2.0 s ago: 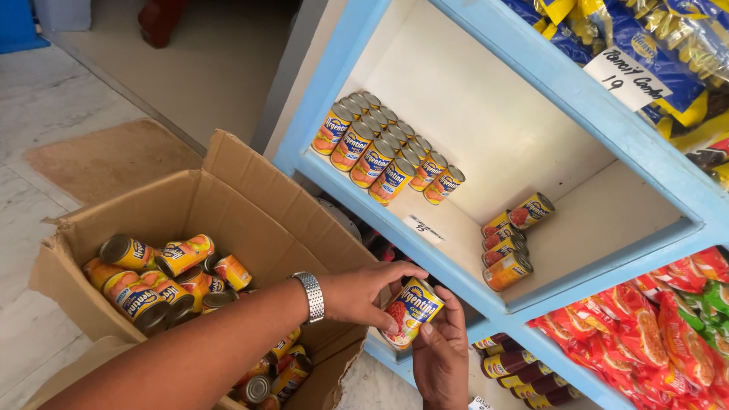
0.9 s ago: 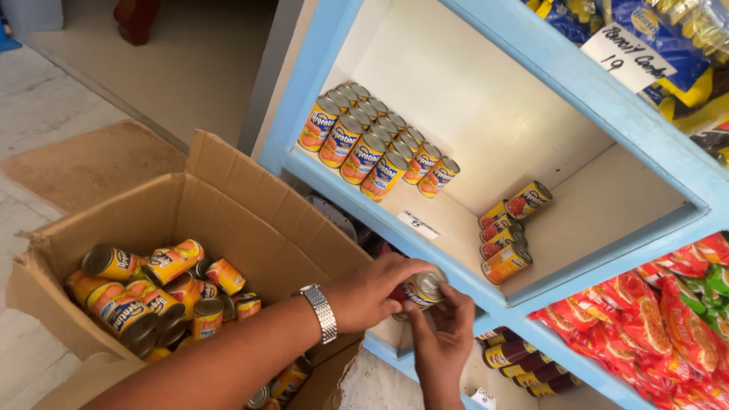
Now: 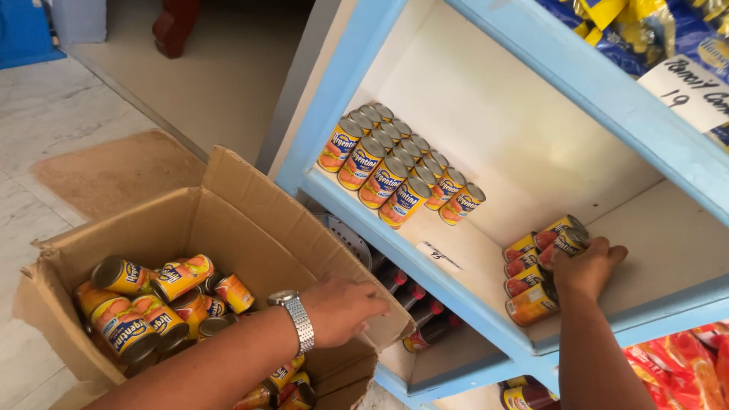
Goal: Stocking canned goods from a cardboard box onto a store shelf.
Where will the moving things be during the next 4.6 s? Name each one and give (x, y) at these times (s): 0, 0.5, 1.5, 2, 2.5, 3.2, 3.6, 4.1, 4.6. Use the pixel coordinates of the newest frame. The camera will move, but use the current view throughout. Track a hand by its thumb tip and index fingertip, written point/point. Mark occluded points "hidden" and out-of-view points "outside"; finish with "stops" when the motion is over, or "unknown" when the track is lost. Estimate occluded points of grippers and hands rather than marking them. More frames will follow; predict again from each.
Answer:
Argentina meat loaf can: hidden hidden (260, 336) (260, 336) (260, 336) (256, 357) (257, 360) (325, 313) (381, 303)
left hand: (363, 331)/(381, 316) (343, 316)/(358, 302) (199, 274)/(218, 253) (209, 318)/(214, 310) (212, 335)/(222, 317) (254, 332)/(258, 326) (260, 334)/(261, 331) (306, 302)/(313, 294) (351, 282)/(350, 275)
right hand: (561, 252)/(587, 244) (564, 261)/(594, 249) (476, 274)/(483, 265) (463, 278)/(473, 269) (466, 271)/(474, 265) (468, 271)/(475, 265) (469, 269)/(474, 267) (420, 291)/(425, 287) unknown

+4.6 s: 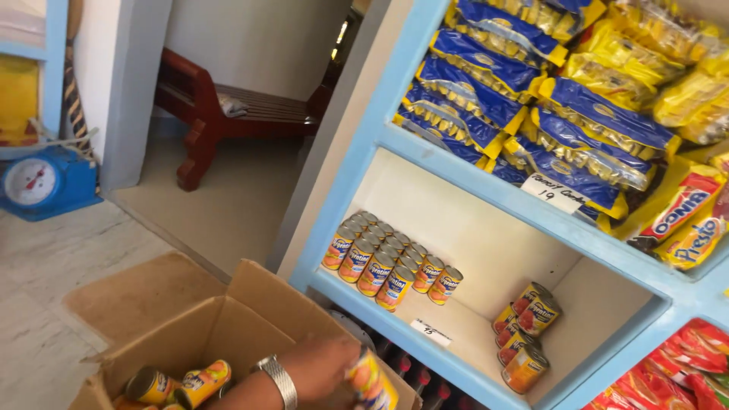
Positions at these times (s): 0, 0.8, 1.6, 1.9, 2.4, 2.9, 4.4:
Argentina meat loaf can: (370, 382) (387, 298) (379, 332) (420, 345) (481, 302) (456, 306) (442, 292)
left hand: (346, 370)/(345, 363) (362, 341)/(348, 343) (367, 337)/(383, 298) (400, 362)/(414, 330) (466, 312)/(473, 295) (451, 313)/(457, 298) (418, 304)/(424, 296)

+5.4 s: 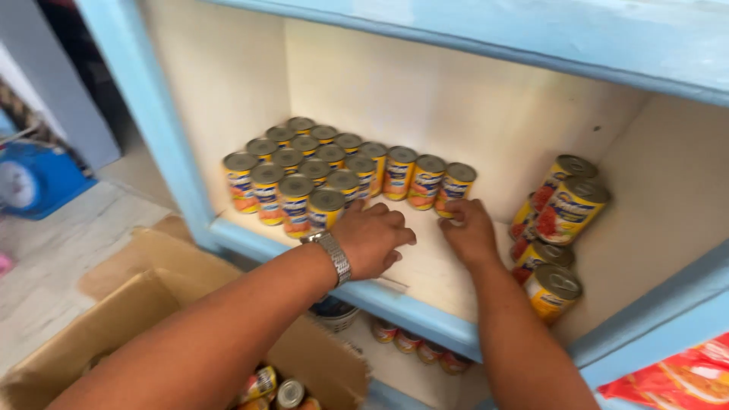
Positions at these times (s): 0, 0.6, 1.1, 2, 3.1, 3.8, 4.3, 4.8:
Argentina meat loaf can: (453, 190) (468, 188) stops
Argentina meat loaf can: hidden hidden hidden hidden (275, 349) (249, 386) (255, 392) (314, 361)
left hand: (393, 260)/(409, 245) (199, 353)/(211, 343) (185, 375)/(198, 362) (209, 368)/(225, 355) (226, 369)/(234, 346) (237, 385)/(255, 338) (245, 394)/(263, 351) (302, 372)/(313, 334)
right hand: (442, 221)/(448, 208) (470, 239)/(475, 237) outside/(234, 371) outside (305, 364)/(289, 350) (255, 408)/(262, 361) (256, 408)/(276, 347) (315, 386)/(332, 343)

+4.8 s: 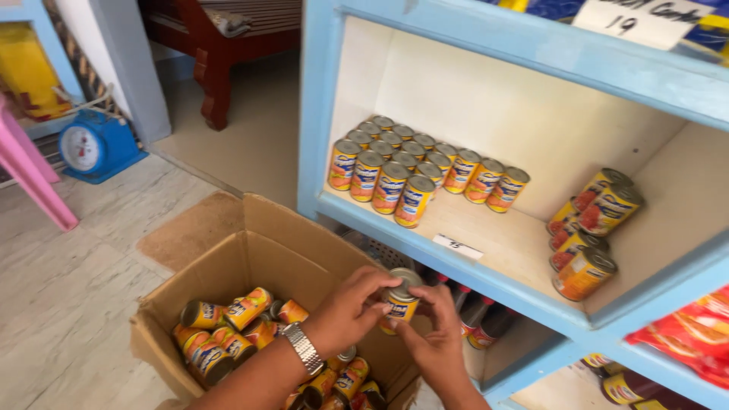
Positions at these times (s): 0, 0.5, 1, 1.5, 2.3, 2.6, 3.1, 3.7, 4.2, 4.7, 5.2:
Argentina meat loaf can: (399, 301) (537, 273) (526, 248) (528, 233) (526, 226) (527, 211) (529, 196) (533, 205) stops
left hand: (385, 309)/(397, 282) (523, 294)/(539, 262) (513, 269)/(528, 235) (506, 273)/(534, 238) (368, 349)/(383, 344) (353, 370)/(368, 361) (352, 360)/(357, 357) (339, 321)/(347, 313) (333, 316)/(342, 311) (332, 321)/(341, 319) (334, 326)/(340, 326)
right hand: (392, 323)/(410, 290) (518, 290)/(544, 267) (515, 256)/(535, 236) (524, 248)/(541, 221) (521, 239)/(529, 240) (522, 224)/(528, 225) (528, 215)/(532, 214) (483, 256)/(486, 259) (316, 326)/(310, 319) outside outside/(254, 409)

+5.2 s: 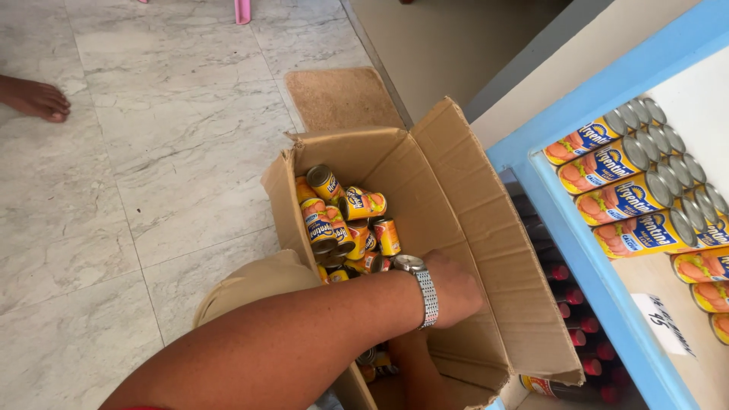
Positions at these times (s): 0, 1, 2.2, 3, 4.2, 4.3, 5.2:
Argentina meat loaf can: hidden hidden (571, 349) (572, 354) (575, 358) (574, 361) (552, 379)
left hand: (452, 306)/(454, 308) (449, 304)/(452, 303) (484, 327)/(477, 312) (511, 360)/(511, 336) (519, 372)/(502, 354) (519, 372)/(498, 353) (528, 376)/(558, 330)
right hand: (310, 333)/(320, 314) (389, 314)/(402, 295) (575, 385)/(615, 347) (640, 406)/(626, 356) (617, 390)/(620, 352) (606, 386)/(616, 349) (574, 399)/(601, 354)

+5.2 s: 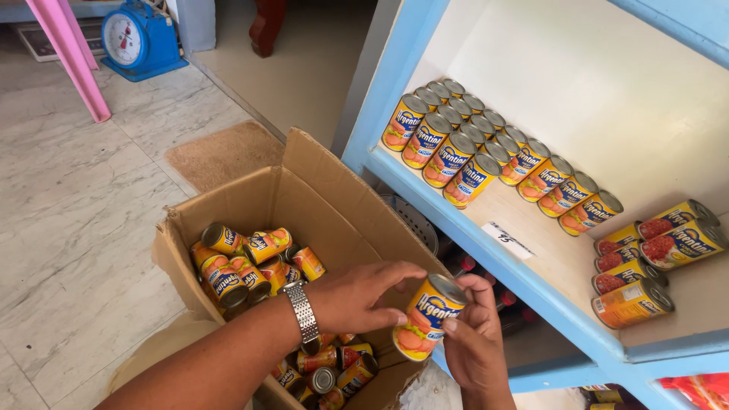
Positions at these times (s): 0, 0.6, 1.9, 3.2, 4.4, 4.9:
Argentina meat loaf can: (427, 317) (422, 318) (413, 300) (529, 193) (519, 166) (515, 171)
left hand: (400, 322)/(416, 274) (406, 335)/(427, 274) (402, 317)/(425, 271) (514, 207)/(535, 185) (510, 199)/(522, 180) (483, 231)/(511, 222)
right hand: (443, 324)/(457, 280) (436, 318)/(452, 287) (405, 319)/(436, 280) (515, 209)/(540, 184) (515, 180)/(534, 161) (510, 185)/(543, 157)

